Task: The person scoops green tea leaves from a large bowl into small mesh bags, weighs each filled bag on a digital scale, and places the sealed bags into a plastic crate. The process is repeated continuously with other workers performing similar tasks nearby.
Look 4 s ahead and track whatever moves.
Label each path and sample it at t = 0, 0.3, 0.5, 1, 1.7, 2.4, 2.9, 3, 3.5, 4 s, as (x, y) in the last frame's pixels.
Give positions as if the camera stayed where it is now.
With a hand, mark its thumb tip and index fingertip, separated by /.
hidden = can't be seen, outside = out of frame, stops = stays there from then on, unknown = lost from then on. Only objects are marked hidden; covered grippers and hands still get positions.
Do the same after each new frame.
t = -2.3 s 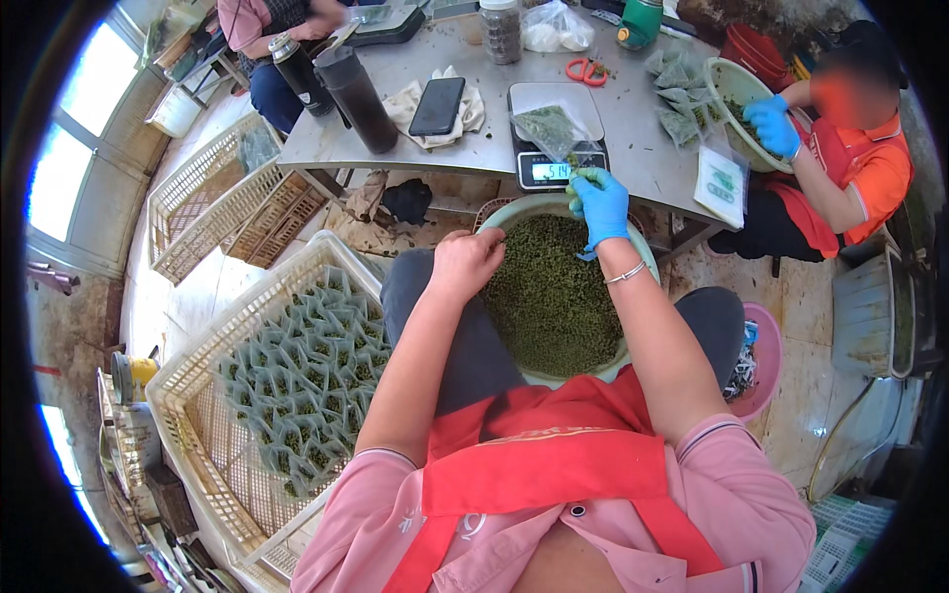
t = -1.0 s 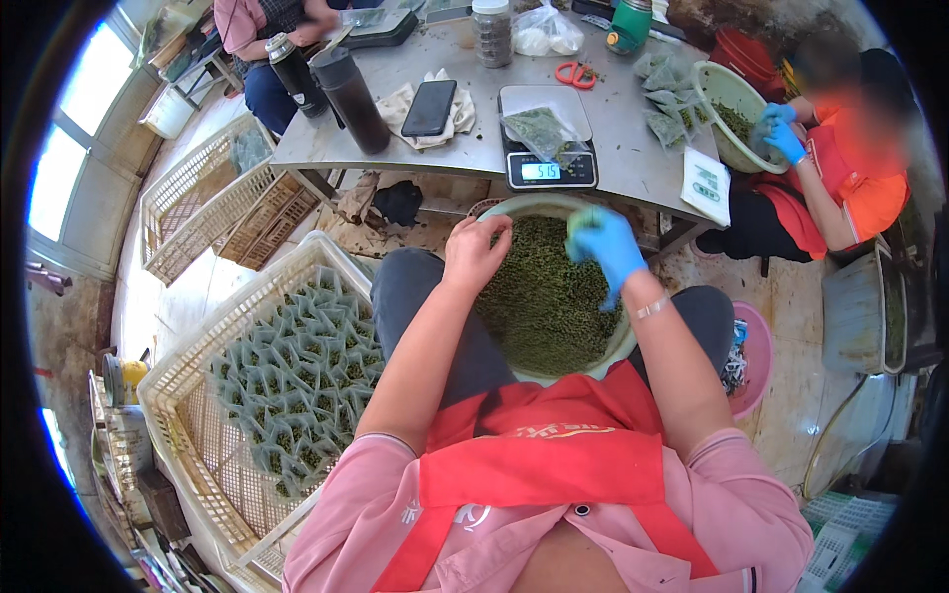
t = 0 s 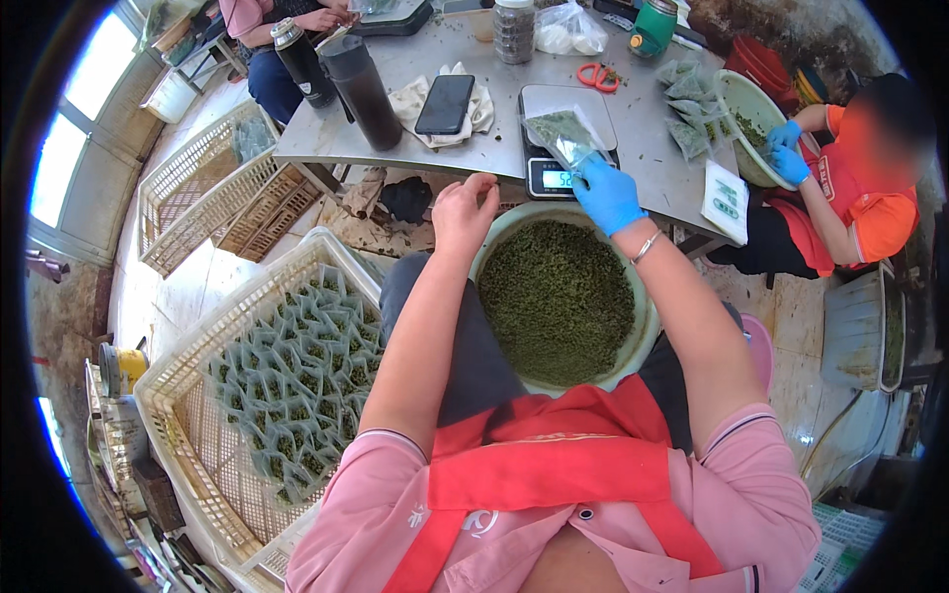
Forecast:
small clear bag of green tea leaves: (562, 136) (504, 154) (505, 169) (511, 170) (483, 165) (193, 443) hidden hidden hidden hidden
left hand: (496, 193)/(490, 182) (505, 183)/(486, 158) (508, 198)/(488, 173) (495, 204)/(495, 169) (485, 176)/(463, 167) (205, 443)/(194, 445) (206, 413)/(184, 412) (211, 381)/(191, 372) (490, 258)/(490, 239) (498, 224)/(494, 206)
right hand: (582, 177)/(572, 159) (530, 180)/(517, 166) (521, 194)/(513, 185) (507, 208)/(503, 199) (666, 124)/(656, 113) (576, 256)/(564, 241) (547, 350)/(541, 336) (542, 363)/(534, 352) (567, 327)/(567, 323) (585, 163)/(593, 143)

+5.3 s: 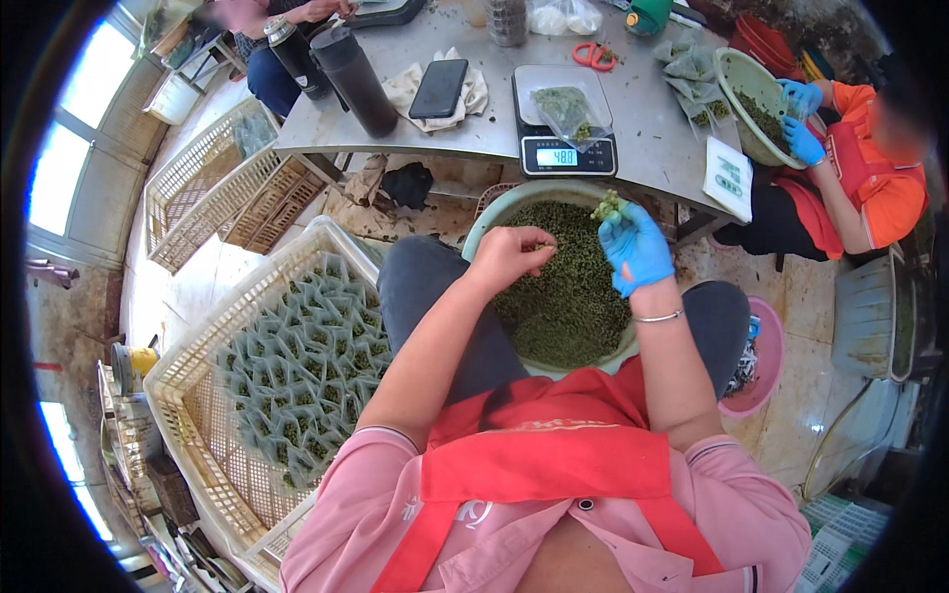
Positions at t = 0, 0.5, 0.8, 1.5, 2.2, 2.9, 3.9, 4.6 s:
pinch of green tea leaves: (607, 208) (618, 230) (616, 237) (615, 239) (592, 209) (605, 235) (588, 137) hidden
left hand: (548, 250)/(546, 241) (584, 210)/(583, 179) (580, 183)/(573, 151) (569, 165)/(565, 152) (415, 177)/(405, 178) (569, 167)/(563, 158) (395, 164)/(401, 167) (408, 172)/(411, 179)
right hand: (624, 209)/(618, 204) (636, 233)/(633, 225) (636, 241)/(632, 234) (635, 241)/(631, 234) (610, 218)/(607, 214) (624, 241)/(621, 235) (594, 161)/(589, 143) (581, 177)/(577, 147)

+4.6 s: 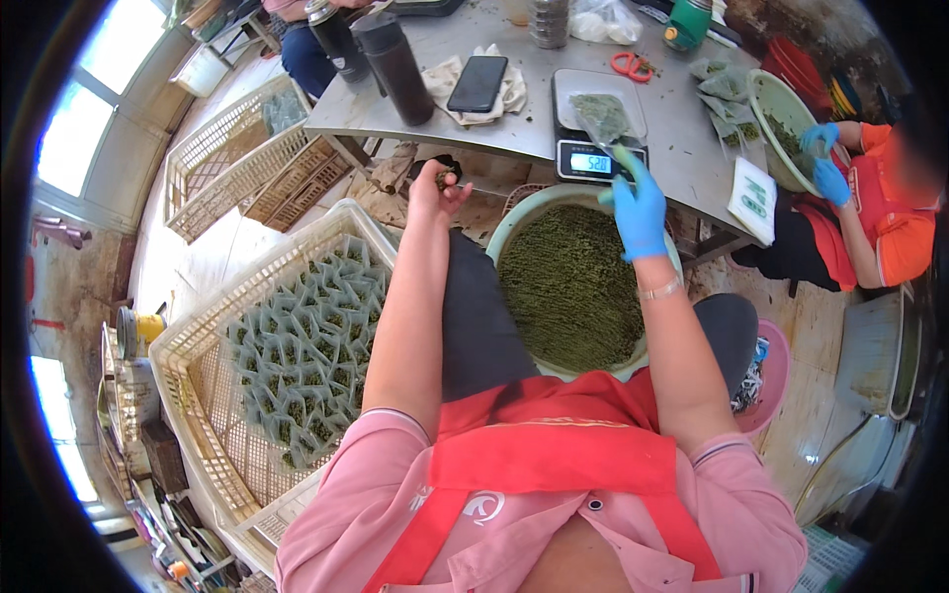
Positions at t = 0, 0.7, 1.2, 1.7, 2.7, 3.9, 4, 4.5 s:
small clear bag of green tea leaves: (602, 119) (602, 119) (602, 119) (602, 119) (602, 119) (542, 146) (543, 147) (518, 148)
left hand: (442, 162)/(444, 170) (458, 145)/(467, 140) (543, 198)/(557, 190) (547, 197)/(562, 194) (481, 142)/(455, 124) (532, 173)/(528, 138) (534, 175)/(525, 144) (536, 160)/(501, 143)
right hand: (614, 184)/(612, 155) (600, 265)/(595, 245) (553, 246)/(556, 213) (574, 247)/(577, 227) (632, 214)/(632, 189) (545, 179)/(532, 163) (547, 179)/(532, 163) (744, 114)/(741, 108)

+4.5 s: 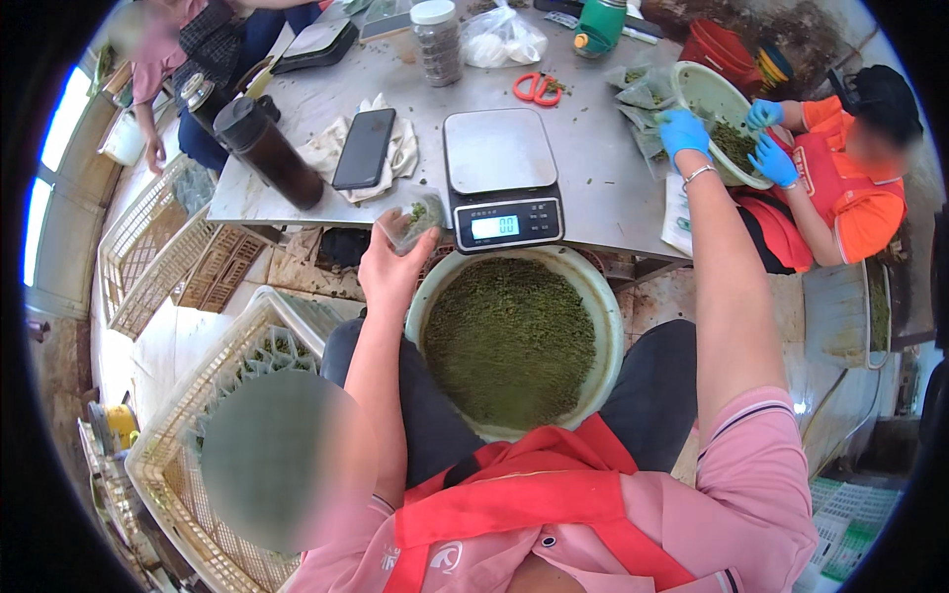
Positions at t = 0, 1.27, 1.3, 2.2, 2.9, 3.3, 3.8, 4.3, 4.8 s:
small clear bag of green tea leaves: (411, 222) (209, 474) (208, 472) hidden hidden hidden hidden hidden hidden
small clear bag of green tea leaves: (654, 136) (487, 178) (487, 178) (487, 178) (489, 170) stops
left hand: (432, 233)/(395, 215) (212, 475)/(199, 468) (211, 474)/(198, 467) (438, 295)/(437, 280) (457, 288)/(440, 291) (459, 289)/(443, 290) (462, 292)/(447, 292) (514, 250)/(529, 206) (504, 231)/(516, 191)
right hand: (668, 119)/(664, 112) (533, 350)/(526, 332) (532, 357)/(527, 339) (539, 302)/(534, 272) (526, 198)/(528, 185) (525, 197)/(528, 177) (542, 207)/(543, 199) (534, 205)/(534, 198) (551, 250)/(545, 242)

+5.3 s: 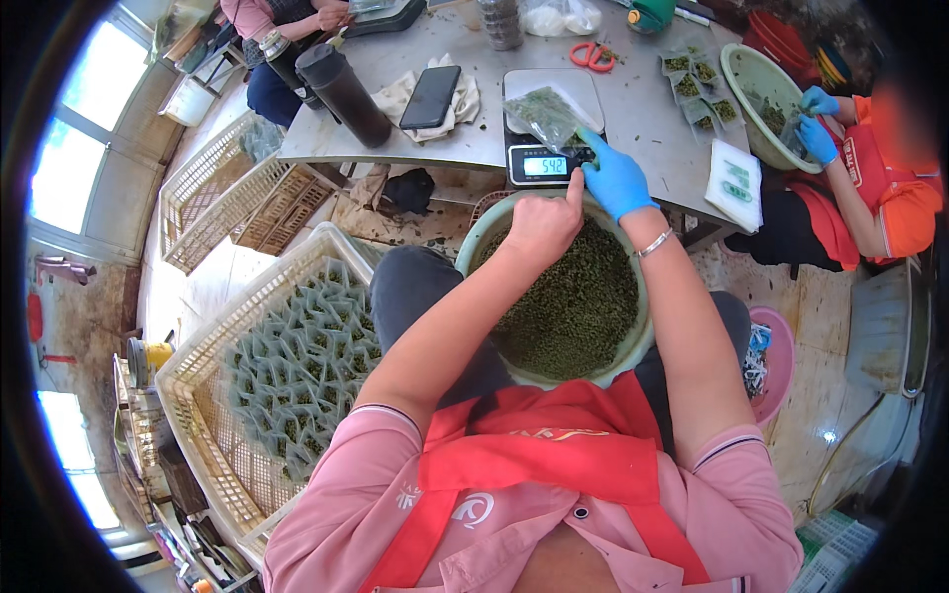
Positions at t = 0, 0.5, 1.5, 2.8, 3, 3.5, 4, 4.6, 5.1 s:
small clear bag of green tea leaves: (544, 117) (542, 116) (544, 115) (544, 118) (544, 118) (544, 118) (544, 118) (543, 116) (489, 144)
left hand: (572, 211)/(575, 173) (557, 174)/(565, 127) (550, 166)/(569, 127) (556, 278)/(553, 267) (551, 261)/(545, 257) (556, 247)/(545, 266) (549, 237)/(543, 254) (464, 160)/(459, 152) (498, 175)/(478, 157)
right hand: (584, 165)/(580, 140) (569, 144)/(576, 137) (570, 145)/(574, 145) (593, 253)/(590, 249) (592, 182)/(584, 173) (559, 261)/(557, 250) (593, 179)/(589, 173) (583, 172)/(579, 145) (502, 166)/(497, 162)

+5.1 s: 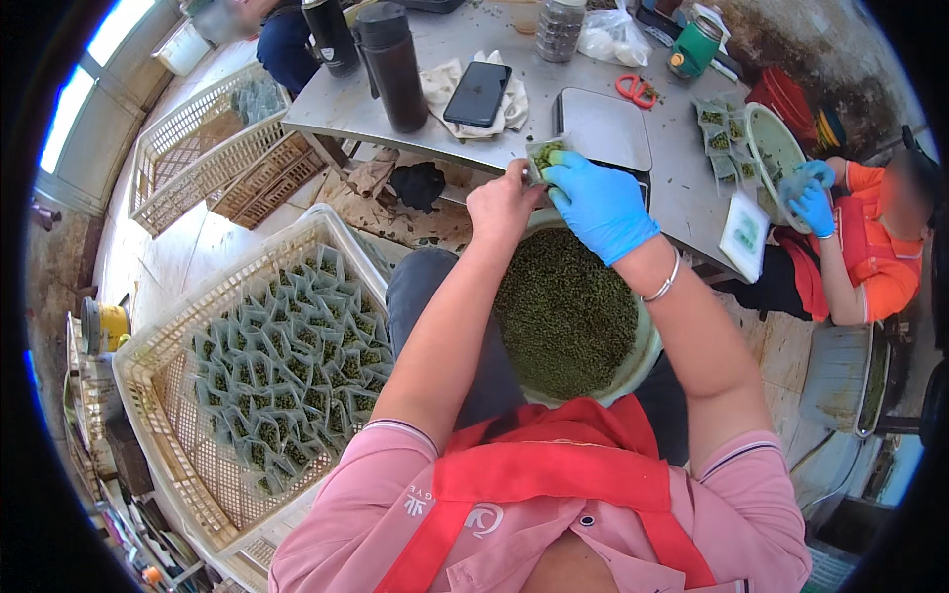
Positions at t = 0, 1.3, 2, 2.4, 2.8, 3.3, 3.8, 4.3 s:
small clear bag of green tea leaves: (544, 159) (516, 161) (401, 193) (153, 377) (206, 360) hidden hidden hidden
left hand: (538, 190)/(520, 167) (528, 179)/(503, 157) (381, 200)/(379, 184) (147, 369)/(142, 374) (189, 347)/(176, 348) (334, 246)/(327, 215) (528, 249)/(528, 232) (527, 245)/(525, 231)
right hand: (560, 186)/(554, 181) (720, 176)/(717, 164) (632, 173)/(629, 148) (637, 256)/(628, 241) (593, 311)/(585, 297) (543, 366)/(540, 359) (618, 232)/(614, 214) (514, 366)/(528, 361)

